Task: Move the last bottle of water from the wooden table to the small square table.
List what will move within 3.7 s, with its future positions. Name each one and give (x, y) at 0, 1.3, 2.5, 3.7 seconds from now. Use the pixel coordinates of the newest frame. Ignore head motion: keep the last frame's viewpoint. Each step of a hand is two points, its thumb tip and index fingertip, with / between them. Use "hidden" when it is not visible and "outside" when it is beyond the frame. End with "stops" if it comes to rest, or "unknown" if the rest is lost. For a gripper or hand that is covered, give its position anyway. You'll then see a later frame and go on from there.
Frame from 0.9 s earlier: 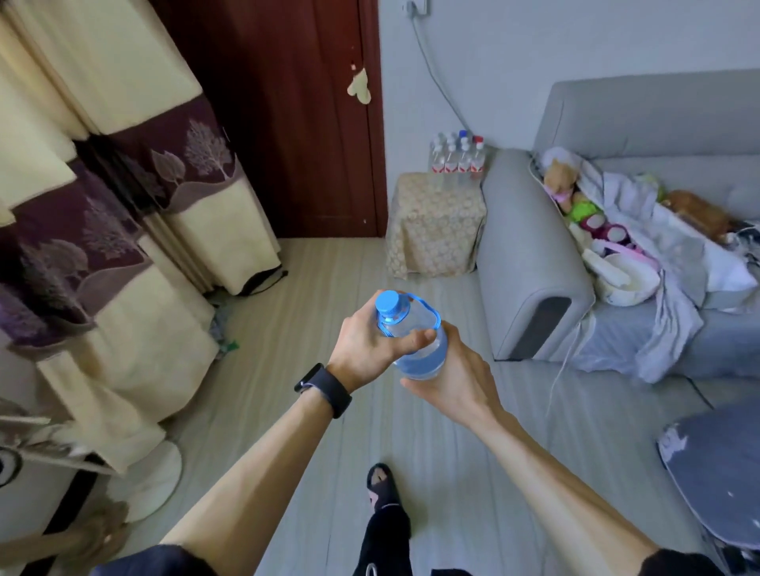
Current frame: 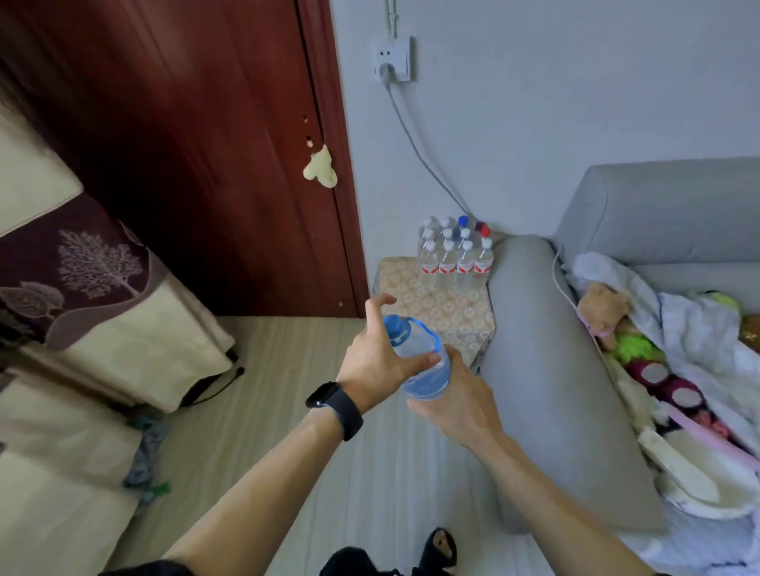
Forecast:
water bottle with blue cap and handle: (417, 354) (413, 222) (409, 220) (409, 208)
left hand: (441, 357)/(397, 302) (418, 220)/(409, 211) (411, 219)/(405, 214) (403, 213)/(398, 199)
right hand: (413, 394)/(431, 360) (409, 245)/(413, 236) (424, 239)/(433, 228) (430, 232)/(436, 225)

